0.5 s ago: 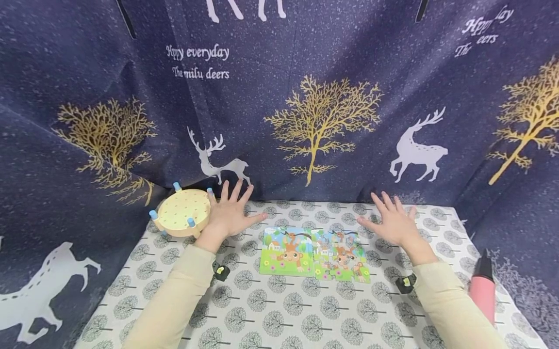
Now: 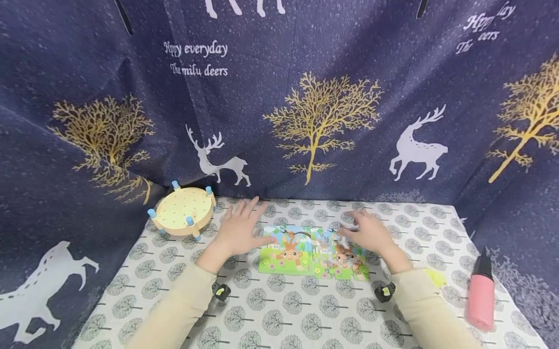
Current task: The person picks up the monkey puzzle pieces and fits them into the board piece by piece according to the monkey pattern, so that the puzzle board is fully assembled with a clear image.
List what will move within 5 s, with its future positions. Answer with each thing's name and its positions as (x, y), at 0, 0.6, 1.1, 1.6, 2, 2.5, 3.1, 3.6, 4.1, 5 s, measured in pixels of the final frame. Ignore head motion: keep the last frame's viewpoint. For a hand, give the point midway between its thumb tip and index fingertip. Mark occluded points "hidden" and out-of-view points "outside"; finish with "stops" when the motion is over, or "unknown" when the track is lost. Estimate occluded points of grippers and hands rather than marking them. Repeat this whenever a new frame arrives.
puzzle corner piece with sky and leaves: (321, 235) (321, 235) (320, 233) (318, 231) (318, 231) (297, 234) (276, 232) stops
left hand: (269, 220) (270, 250) (270, 251) unknown
right hand: (342, 222) (318, 236) (319, 235) (319, 232) (320, 229) (298, 231) (277, 233) (277, 233) (315, 227) (335, 236)

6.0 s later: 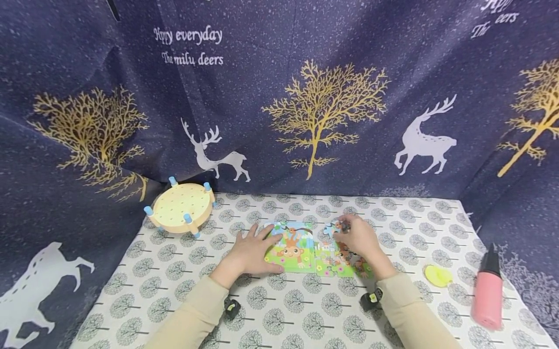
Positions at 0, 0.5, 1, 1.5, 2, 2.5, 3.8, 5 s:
puzzle edge piece with sky and monkey tail: (334, 229) (334, 231) (322, 230) (295, 230) (290, 231) stops
right hand: (336, 228) (339, 226) (328, 225) (299, 228) (299, 229) (293, 229) (354, 229) (357, 224)

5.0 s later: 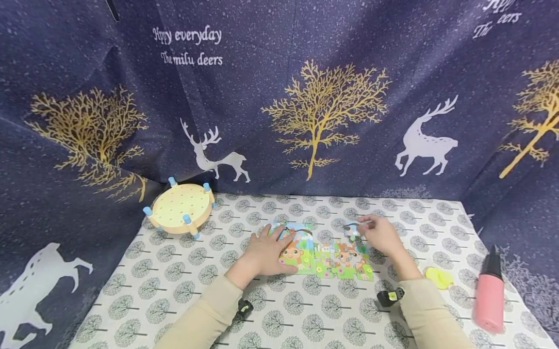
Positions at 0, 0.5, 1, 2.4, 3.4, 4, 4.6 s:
puzzle corner piece with dark branch: (352, 230) (328, 229) (307, 233) stops
right hand: (357, 225) (333, 226) (310, 230) (310, 229) (326, 245) (322, 253) (322, 255)

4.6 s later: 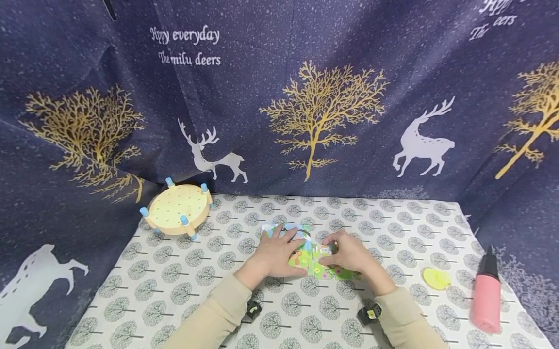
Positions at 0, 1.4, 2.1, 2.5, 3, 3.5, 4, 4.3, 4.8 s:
puzzle piece with white house and fence: (322, 250) (323, 250) (322, 251) (322, 251) (315, 248) (285, 245) (273, 245) stops
right hand: (320, 256) (323, 254) (320, 252) (323, 250) (318, 244) (289, 245) (275, 245) (275, 245) (279, 249)

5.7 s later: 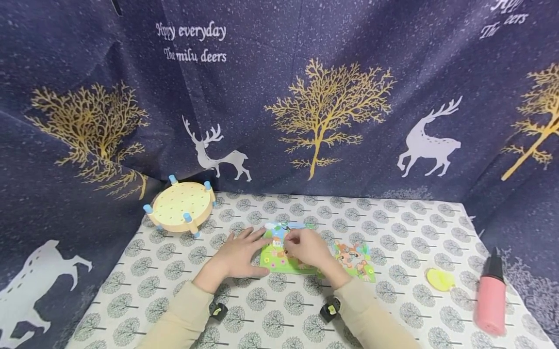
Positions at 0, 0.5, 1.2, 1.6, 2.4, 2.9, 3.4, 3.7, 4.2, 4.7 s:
puzzle piece with monkey face: (345, 251) (344, 251) (343, 251) (343, 251) (343, 251) (325, 248) (297, 247) (291, 247) stops
right hand: (284, 245) (322, 236) (342, 255) (342, 254) (346, 246) (327, 243) (299, 243) (292, 242) (291, 242) (300, 244)

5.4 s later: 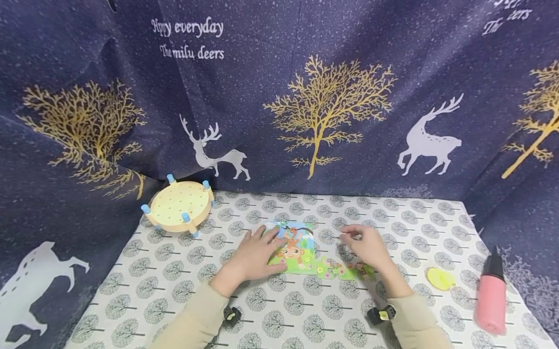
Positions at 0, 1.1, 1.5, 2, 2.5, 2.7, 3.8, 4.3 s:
left hand: (287, 253) (293, 266) stops
right hand: (340, 236) (362, 252) stops

